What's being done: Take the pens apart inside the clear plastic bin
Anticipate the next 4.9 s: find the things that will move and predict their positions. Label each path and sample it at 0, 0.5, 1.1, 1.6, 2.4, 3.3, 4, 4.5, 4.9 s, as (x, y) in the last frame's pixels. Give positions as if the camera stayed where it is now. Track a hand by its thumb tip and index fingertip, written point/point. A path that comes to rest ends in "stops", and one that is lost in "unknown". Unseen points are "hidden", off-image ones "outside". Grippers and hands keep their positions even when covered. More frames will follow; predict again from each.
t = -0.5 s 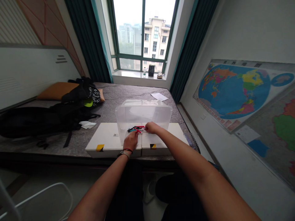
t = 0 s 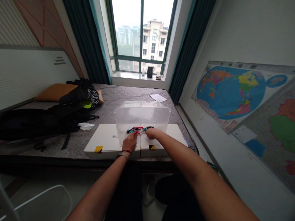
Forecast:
right hand: (149, 137)/(147, 136) (146, 130)/(146, 128) (150, 129)/(149, 130) (148, 129)/(148, 131) (146, 131)/(145, 132) (145, 132)/(145, 133) (144, 133)/(144, 134) (147, 131)/(147, 132) (150, 128)/(147, 131)

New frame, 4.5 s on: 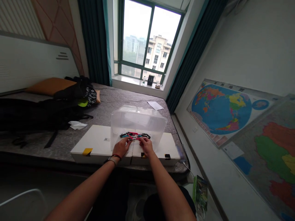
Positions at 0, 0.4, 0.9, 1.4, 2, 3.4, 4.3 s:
right hand: (141, 137)/(141, 139) (145, 135)/(141, 137) (145, 135)/(141, 138) (146, 135)/(142, 138) (147, 134)/(142, 137) (133, 140)/(132, 143) (143, 133)/(145, 133)

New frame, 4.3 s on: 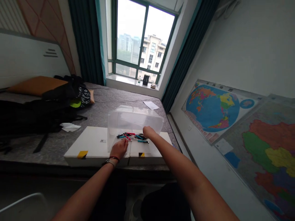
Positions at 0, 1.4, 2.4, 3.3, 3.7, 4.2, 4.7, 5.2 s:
right hand: (140, 133)/(143, 133) (138, 134)/(139, 134) (137, 139)/(138, 139) (137, 140)/(137, 139) (136, 139)/(137, 140) (136, 140)/(137, 139) (135, 140)/(136, 139) (137, 132)/(135, 138)

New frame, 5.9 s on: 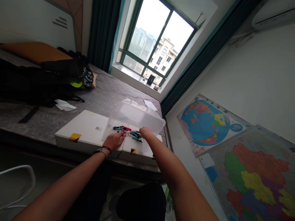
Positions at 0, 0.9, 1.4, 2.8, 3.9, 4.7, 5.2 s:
black pen: hidden hidden (139, 127) (137, 135) (133, 136) (129, 137) (129, 136)
right hand: (142, 135)/(140, 134) (137, 133)/(136, 133) (139, 127)/(139, 126) (141, 135)/(139, 134) (136, 136)/(134, 135) (133, 137)/(131, 137) (132, 133)/(129, 141)

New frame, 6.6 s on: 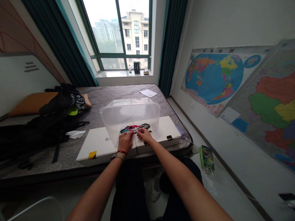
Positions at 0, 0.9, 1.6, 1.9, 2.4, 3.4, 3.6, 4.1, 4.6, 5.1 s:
black pen: (135, 132) (134, 132) (134, 133) (134, 133) (135, 133) (126, 129) (119, 127) (121, 127) (125, 125) (129, 128)
left hand: (132, 136)/(134, 132) (132, 135)/(133, 134) (132, 136)/(134, 134) (132, 136)/(134, 134) (132, 136)/(134, 134) (126, 133)/(126, 132) (122, 130)/(124, 130) (123, 129)/(126, 131) (126, 129)/(127, 130) (127, 132)/(127, 132)
right hand: (135, 132)/(138, 132) (135, 131)/(138, 132) (136, 131)/(138, 134) (136, 130)/(138, 132) (136, 129)/(138, 134) (139, 127)/(139, 132) (140, 126)/(139, 131) (139, 128)/(139, 132) (137, 123)/(138, 126) (144, 124)/(143, 125)

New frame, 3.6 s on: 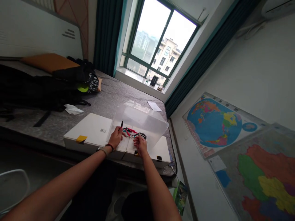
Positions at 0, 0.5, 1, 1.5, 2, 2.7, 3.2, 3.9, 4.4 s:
black pen: (122, 125) (124, 126) (127, 126) (129, 130) (129, 130) (129, 131) (129, 131) hidden hidden
left hand: (123, 129)/(123, 130) (125, 129)/(125, 132) (126, 130)/(126, 131) (126, 133)/(125, 133) (126, 134)/(125, 133) (126, 134)/(125, 133) (126, 134)/(125, 133) (127, 135)/(126, 135) (127, 135)/(127, 135)
right hand: (140, 134)/(136, 137) (138, 135)/(136, 138) (139, 129)/(138, 132) (143, 134)/(141, 133) (141, 133)/(139, 132) (140, 133)/(139, 133) (140, 133)/(139, 133) (138, 130)/(135, 128) (137, 131)/(135, 131)

